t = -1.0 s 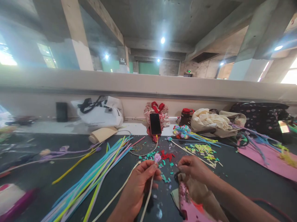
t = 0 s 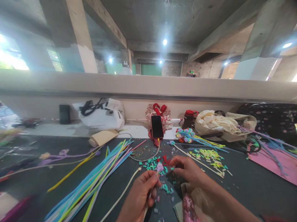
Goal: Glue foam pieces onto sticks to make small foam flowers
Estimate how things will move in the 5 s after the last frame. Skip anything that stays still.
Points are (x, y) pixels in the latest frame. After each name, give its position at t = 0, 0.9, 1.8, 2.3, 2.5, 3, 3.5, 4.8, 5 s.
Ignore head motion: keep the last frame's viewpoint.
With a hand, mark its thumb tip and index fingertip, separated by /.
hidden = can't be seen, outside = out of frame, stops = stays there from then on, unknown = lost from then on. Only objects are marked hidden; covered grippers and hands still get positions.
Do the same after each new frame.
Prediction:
cream stem with lilac flower head: (160, 168) (160, 168) (161, 167) (161, 167) (154, 163) (160, 168) (156, 165) (162, 168) (158, 167)
small teal foam piece: (172, 168) (172, 164) (163, 173) (161, 174) hidden hidden hidden hidden hidden
left hand: (160, 174)/(157, 183) (160, 174)/(158, 183) (161, 174)/(160, 178) (159, 174)/(159, 178) (155, 171)/(155, 173) (163, 176)/(162, 179) (157, 173)/(157, 177) (164, 175)/(167, 188) (161, 174)/(163, 187)
right hand: (176, 172)/(171, 169) (172, 162)/(169, 167) (166, 179)/(166, 178) (165, 180)/(164, 179) (170, 174)/(166, 174) (162, 182)/(162, 181) (172, 168)/(168, 170) (164, 180)/(167, 184) (166, 179)/(168, 183)

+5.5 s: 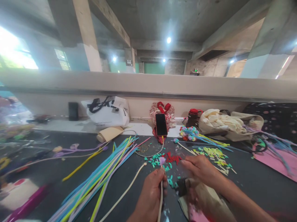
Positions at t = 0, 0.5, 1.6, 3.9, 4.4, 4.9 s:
cream stem with lilac flower head: (162, 162) (178, 177) (177, 174) (177, 177) (175, 174) (182, 177)
pink hot glue gun: hidden (203, 220) (207, 199) hidden (202, 198) (200, 204)
left hand: (164, 166)/(165, 180) (179, 183)/(179, 190) (174, 182)/(176, 186) (171, 184)/(174, 191) (171, 181)/(173, 186) (182, 184)/(182, 197)
right hand: (183, 165)/(188, 175) outside (192, 182)/(187, 185) unknown

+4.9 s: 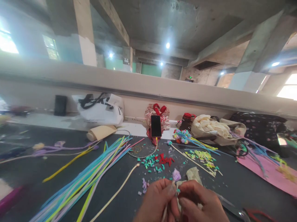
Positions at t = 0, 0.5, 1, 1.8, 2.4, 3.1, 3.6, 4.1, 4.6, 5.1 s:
cream stem with lilac flower head: (176, 176) (177, 177) (169, 171) (179, 187) (178, 194) (177, 195) (177, 194) (176, 187) (177, 184) (169, 171)
pink hot glue gun: (193, 201) (192, 206) (190, 212) (190, 212) (190, 212) (190, 212) (190, 212) (190, 212) (190, 212) hidden
small teal foam piece: (179, 191) (179, 186) (182, 184) (179, 186) hidden hidden hidden (176, 186) (175, 182) (165, 169)
left hand: (177, 183)/(175, 196) (177, 185)/(176, 197) (170, 176)/(171, 194) (175, 198)/(174, 202) (172, 202)/(175, 209) (175, 201)/(175, 207) (174, 198)/(173, 206) (172, 194)/(171, 201) (175, 188)/(171, 197) (168, 179)/(166, 184)
right hand: (183, 201)/(179, 199) (180, 190)/(179, 194) (182, 186)/(185, 195) (186, 190)/(185, 197) (183, 187)/(186, 196) (180, 187)/(186, 198) (180, 185)/(186, 196) (184, 179)/(179, 180) (187, 188)/(177, 175) (186, 187)/(179, 181)

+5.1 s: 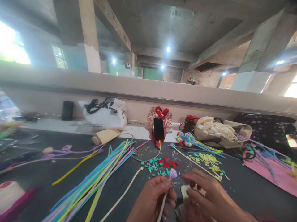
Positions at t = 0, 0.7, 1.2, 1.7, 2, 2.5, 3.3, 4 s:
cream stem with lilac flower head: (173, 175) (179, 189) (183, 193) (180, 187) stops
pink hot glue gun: hidden hidden hidden hidden (211, 212) (210, 211) (208, 210) (206, 209)
small teal foam piece: (170, 173) (177, 187) (181, 192) (178, 187) (178, 187) stops
left hand: (173, 183)/(171, 189) (179, 194)/(180, 201) (185, 199)/(181, 204) (180, 198)/(178, 203) (179, 196)/(179, 204) (181, 196)/(180, 202) (179, 196)/(179, 202) (178, 196)/(179, 202)

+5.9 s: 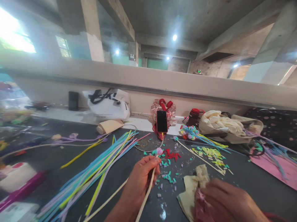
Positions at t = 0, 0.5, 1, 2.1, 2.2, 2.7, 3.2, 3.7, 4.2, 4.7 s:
cream stem with lilac flower head: (159, 152) (157, 152) (160, 154) (162, 155) (162, 155) (162, 155) (163, 158) (168, 161) (177, 176) (177, 178)
small teal foam piece: (155, 152) (153, 152) hidden hidden hidden hidden hidden (165, 161) hidden hidden
left hand: (160, 159)/(159, 164) (158, 159)/(158, 163) (160, 160)/(159, 167) (164, 161)/(165, 174) (165, 162)/(165, 175) (167, 163)/(165, 172) (166, 163)/(167, 178) (172, 168)/(169, 184) (177, 182)/(172, 192) (175, 185)/(172, 194)

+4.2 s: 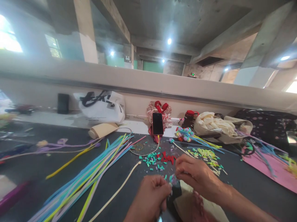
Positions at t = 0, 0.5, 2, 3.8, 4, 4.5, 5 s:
cream stem with lilac flower head: (173, 180) (173, 182) (169, 169) (166, 164) (165, 163) (172, 174) (161, 159)
small teal foam piece: hidden hidden hidden (166, 167) (163, 166) (171, 173) hidden
left hand: (173, 186)/(168, 197) (171, 189)/(168, 199) (169, 174)/(167, 183) unknown
right hand: (178, 174)/(179, 180) (176, 180)/(177, 186) (188, 168)/(182, 168) (163, 181)/(159, 163) (172, 172)/(167, 160) (179, 167)/(174, 165) (177, 171)/(174, 174)

